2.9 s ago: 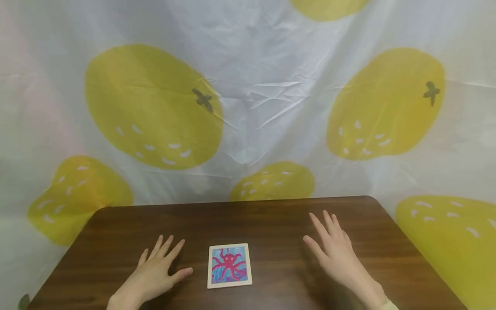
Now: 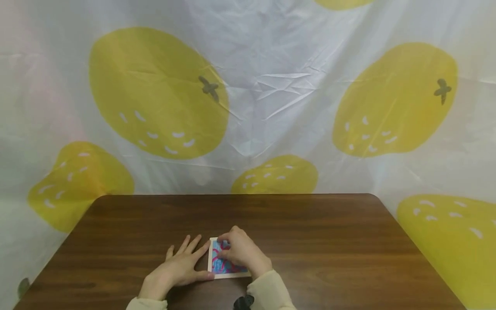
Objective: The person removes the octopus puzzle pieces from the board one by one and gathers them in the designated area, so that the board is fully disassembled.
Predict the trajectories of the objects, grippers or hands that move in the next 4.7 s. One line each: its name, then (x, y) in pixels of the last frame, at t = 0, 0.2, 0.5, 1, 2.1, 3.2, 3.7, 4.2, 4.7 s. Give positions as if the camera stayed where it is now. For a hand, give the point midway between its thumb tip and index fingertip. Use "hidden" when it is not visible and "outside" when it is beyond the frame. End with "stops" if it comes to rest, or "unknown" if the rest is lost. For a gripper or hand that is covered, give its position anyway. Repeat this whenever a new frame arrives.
light blue corner puzzle piece with red tentacle: (217, 245) (217, 246) (217, 246) (216, 245) (233, 226) (277, 226) (279, 229) stops
right hand: (222, 243) (222, 243) (223, 242) (221, 240) (240, 220) (281, 222) (283, 223) (284, 218) (283, 214)

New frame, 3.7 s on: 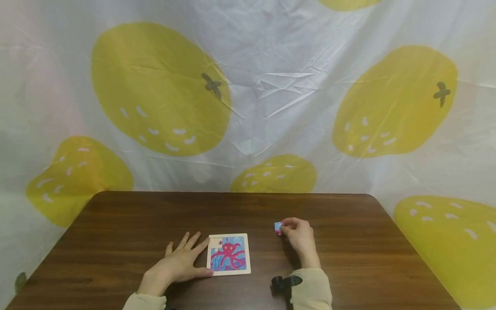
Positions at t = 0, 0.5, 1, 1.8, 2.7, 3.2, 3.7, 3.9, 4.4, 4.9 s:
blue edge puzzle piece with octopus head: (227, 242) (227, 242) (227, 242) (227, 242) (226, 243) (226, 242) (228, 241) (229, 240) (227, 240) (237, 226)
right hand: (282, 221) (283, 217) (282, 213) (245, 218) (226, 241) (225, 242) (229, 238) (232, 239) (231, 234) (242, 221)

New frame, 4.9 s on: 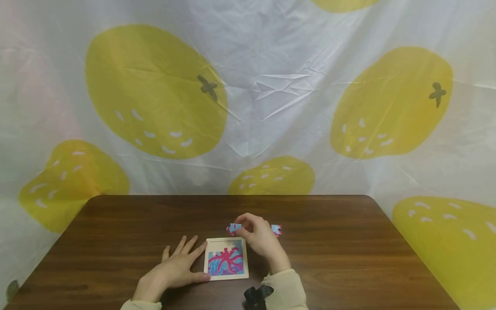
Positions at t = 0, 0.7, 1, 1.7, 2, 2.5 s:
blue edge puzzle piece with octopus head: (235, 228) (261, 219) (274, 219) (299, 228) stops
right hand: (239, 223) (265, 215) (278, 214) (302, 220) stops

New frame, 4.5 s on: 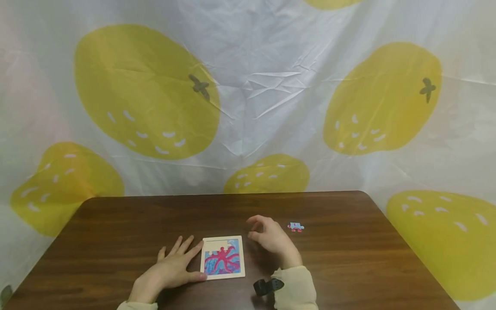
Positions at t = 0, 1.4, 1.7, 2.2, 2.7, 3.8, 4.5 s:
light blue corner puzzle piece: (233, 244) (232, 243) (232, 242) (232, 240) (238, 230) (306, 223) (318, 226)
right hand: (251, 225) (236, 241) (236, 240) (237, 235) (242, 226) (306, 216) (317, 220)

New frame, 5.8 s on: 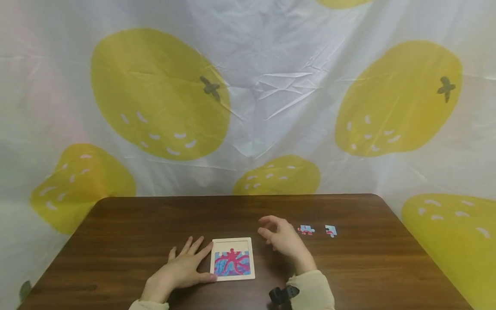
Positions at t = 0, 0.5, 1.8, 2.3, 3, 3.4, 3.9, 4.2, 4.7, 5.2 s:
blue edge puzzle piece with red tentacles: (220, 257) (220, 257) (220, 256) (220, 256) (227, 248) (240, 243) (265, 237) (275, 238) (289, 244) (286, 248)
right hand: (261, 221) (228, 243) (224, 253) (226, 251) (229, 242) (243, 235) (267, 231) (277, 231) (289, 236) (287, 239)

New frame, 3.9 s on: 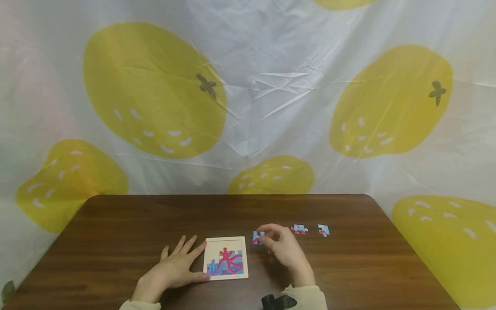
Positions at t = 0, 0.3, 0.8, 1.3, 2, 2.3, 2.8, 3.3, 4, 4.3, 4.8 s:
blue edge puzzle piece with red tentacles: (259, 237) (269, 237) (283, 244) (280, 247) stops
right hand: (260, 231) (270, 231) (283, 236) (280, 238) (281, 237) (282, 233) (271, 227) (244, 233) (229, 249) stops

